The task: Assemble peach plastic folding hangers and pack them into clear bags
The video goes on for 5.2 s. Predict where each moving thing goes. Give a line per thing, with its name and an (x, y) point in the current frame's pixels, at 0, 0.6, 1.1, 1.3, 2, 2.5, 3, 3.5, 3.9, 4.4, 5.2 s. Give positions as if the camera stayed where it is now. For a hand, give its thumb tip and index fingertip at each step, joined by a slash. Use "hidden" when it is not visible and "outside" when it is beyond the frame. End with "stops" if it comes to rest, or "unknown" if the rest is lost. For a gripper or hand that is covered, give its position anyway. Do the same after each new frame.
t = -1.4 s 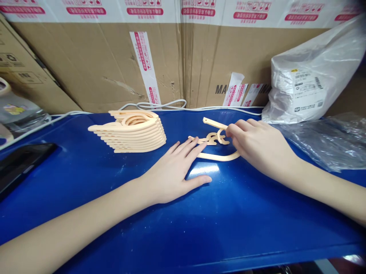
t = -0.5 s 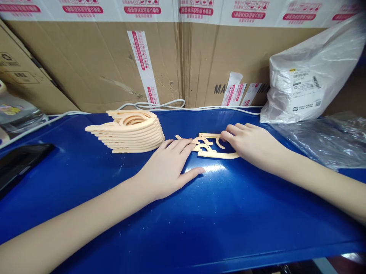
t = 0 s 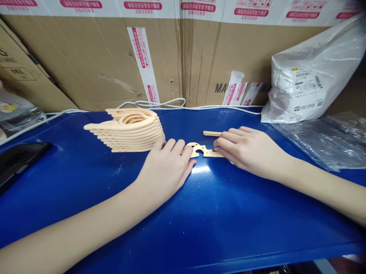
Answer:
peach folding hanger body: (217, 152) (244, 129) (248, 131) (249, 129) (248, 132) (247, 132) (245, 134) (244, 136) (240, 138) (240, 140) (239, 141)
peach hanger hook piece: (196, 149) (198, 152) (199, 147) (198, 150) (199, 152) (199, 154) (196, 159) (198, 162) (199, 163) (199, 164) (199, 166)
left hand: (194, 159)/(189, 151) (193, 153)/(191, 156) (193, 150)/(194, 147) (199, 155)/(191, 154) (194, 156)/(193, 162) (194, 158)/(194, 165) (202, 169)/(190, 167) (208, 167)/(190, 163) (202, 167)/(190, 158) (205, 168)/(189, 163) (208, 174)/(190, 165)
right hand: (218, 148)/(221, 148) (216, 163)/(219, 159) (215, 162)/(218, 157) (215, 161)/(219, 157) (215, 161)/(210, 155) (215, 162)/(207, 155) (215, 165)/(206, 157) (216, 168)/(205, 160) (216, 168)/(203, 161) stops

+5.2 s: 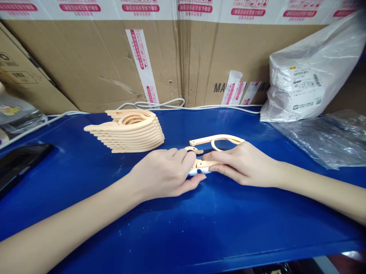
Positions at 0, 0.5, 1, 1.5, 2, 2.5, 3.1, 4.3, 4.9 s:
peach folding hanger body: (234, 140) (234, 140) (232, 140) (230, 161) (232, 164) (232, 160) (230, 156) (228, 154) (227, 157)
peach hanger hook piece: (196, 165) (194, 166) (144, 162) (140, 161) (145, 161) (193, 139) (202, 144) (207, 148) (200, 155)
left hand: (204, 173)/(187, 164) (204, 176)/(186, 167) (203, 173)/(191, 178) (200, 170)/(187, 175) (197, 187)/(188, 186) (192, 172)/(206, 170) (193, 171)/(198, 169) (189, 162)/(198, 154) (189, 163)/(199, 156)
right hand: (212, 167)/(201, 162) (212, 167)/(202, 163) (209, 180)/(206, 171) (218, 136)/(217, 141) (215, 140)/(213, 141) (218, 134)/(216, 131) (223, 131)/(221, 129) (223, 131)/(222, 126) (220, 136)/(218, 130)

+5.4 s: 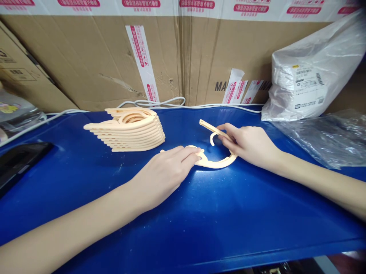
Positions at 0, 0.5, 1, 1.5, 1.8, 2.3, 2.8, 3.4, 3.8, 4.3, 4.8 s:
peach folding hanger body: (230, 159) (229, 165) (227, 171) (228, 176) (228, 172) (225, 169) (188, 178) (186, 180) (178, 174) stops
peach hanger hook piece: (201, 155) (199, 155) (199, 151) (195, 164) (195, 164) (194, 135) (186, 135) (187, 138) (187, 137) (190, 143) (190, 139)
peach hanger hook piece: (188, 148) (188, 148) (188, 148) (188, 148) (188, 148) (188, 148) (205, 150) (221, 153) (225, 151) (214, 143) (211, 146)
left hand: (191, 165)/(201, 158) (191, 160)/(198, 154) (191, 152)/(196, 146) (200, 163)/(199, 155) (198, 170)/(196, 159) (206, 166)/(201, 139) (185, 151)/(186, 142) (186, 150)/(191, 139) (180, 147)/(190, 141) (178, 151)/(188, 148) (173, 147)/(187, 143)
right hand: (221, 137)/(218, 131) (215, 145)/(209, 139) (216, 149)/(208, 142) (216, 150)/(206, 141) (218, 146)/(209, 138) (217, 143)/(210, 135) (214, 162)/(196, 155) (222, 140)/(212, 138) (227, 139)/(220, 142) (226, 143)/(211, 144) (215, 148)/(206, 145)

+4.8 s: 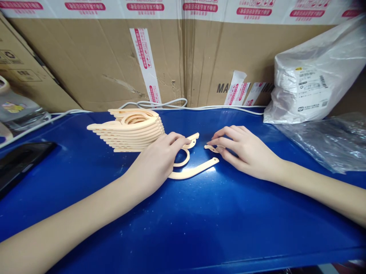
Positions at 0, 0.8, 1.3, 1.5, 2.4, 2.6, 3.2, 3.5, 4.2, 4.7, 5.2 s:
peach folding hanger body: (181, 174) (184, 175) (192, 172) (195, 171) (203, 160) (204, 159) (206, 160) (207, 161) (207, 165) (206, 165) (188, 177)
peach hanger hook piece: (192, 141) (194, 146) (196, 145) (194, 149) (196, 145) (199, 143) (202, 147) (203, 147) (205, 151) (204, 151) (193, 140)
peach hanger hook piece: (213, 148) (220, 143) (215, 144) (215, 144) (220, 153) (222, 154) (220, 156) (221, 159) (224, 163) (225, 163) (208, 156)
left hand: (175, 149)/(189, 145) (180, 154)/(193, 148) (188, 157)/(194, 154) (207, 176)/(202, 162) (200, 165)/(198, 168) (200, 164)/(200, 168) (202, 166)/(205, 166) (202, 167)/(205, 168) (203, 168)/(207, 173) (204, 168)/(207, 173) (189, 159)/(196, 151)
right hand: (217, 151)/(208, 147) (221, 148)/(223, 148) (219, 147)/(216, 150) (217, 149)/(215, 151) (212, 159)/(221, 164) (212, 158)/(221, 164) (217, 161)/(226, 161) (217, 162)/(227, 161) (217, 165)/(227, 163) (217, 166)/(225, 163) (225, 169)/(215, 171)

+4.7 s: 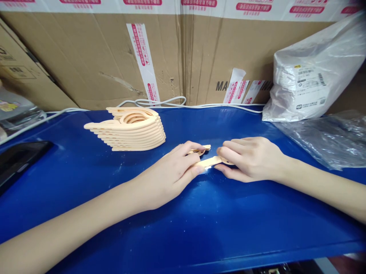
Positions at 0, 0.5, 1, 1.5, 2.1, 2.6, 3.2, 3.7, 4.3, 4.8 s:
peach folding hanger body: (206, 163) (187, 175) (185, 179) (186, 178) (198, 174) (216, 180) (216, 168) (207, 149) (208, 154) (134, 91)
peach hanger hook piece: (204, 149) (193, 138) (183, 137) (186, 139) (195, 143) (208, 150) (196, 155) (189, 139) (152, 112) (109, 80)
peach hanger hook piece: (225, 161) (208, 154) (200, 167) (210, 173) (209, 151) (199, 168) (197, 171) (191, 156) (193, 162) (110, 98)
left hand: (204, 166)/(207, 171) (189, 157)/(196, 149) (187, 153)/(190, 144) (188, 157)/(192, 146) (179, 156)/(200, 153) (189, 167)/(207, 160) (202, 179)/(205, 148) (201, 167)/(197, 135) (200, 166)/(205, 135) (129, 97)/(130, 70)
right hand: (217, 164)/(225, 161) (225, 167)/(215, 169) (215, 197)/(218, 185) (217, 185)/(206, 178) (220, 155)/(209, 159) (218, 152)/(212, 148) (218, 141)/(221, 143) (217, 145)/(227, 152) (218, 147)/(223, 157) (221, 118)/(218, 132)

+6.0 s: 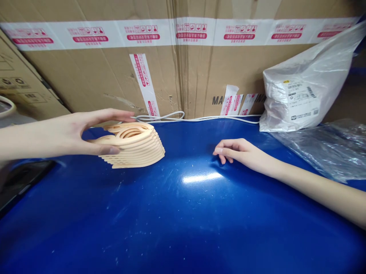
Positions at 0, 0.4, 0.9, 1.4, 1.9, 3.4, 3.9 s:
clear plastic bag: (325, 149) (325, 149) (325, 149) (325, 154) (238, 163) (228, 168) (225, 170)
left hand: (120, 145)/(128, 113) (204, 201)/(215, 170) (200, 193)/(206, 174) (199, 195)/(205, 175) (189, 179)/(200, 156) (195, 215)/(188, 216) (195, 196)/(208, 183)
right hand: (214, 150)/(216, 159) (214, 159)/(214, 164) (249, 133)/(256, 132) (293, 133)/(294, 133) (227, 206)/(217, 203) (215, 194)/(202, 156) (210, 187)/(199, 159)

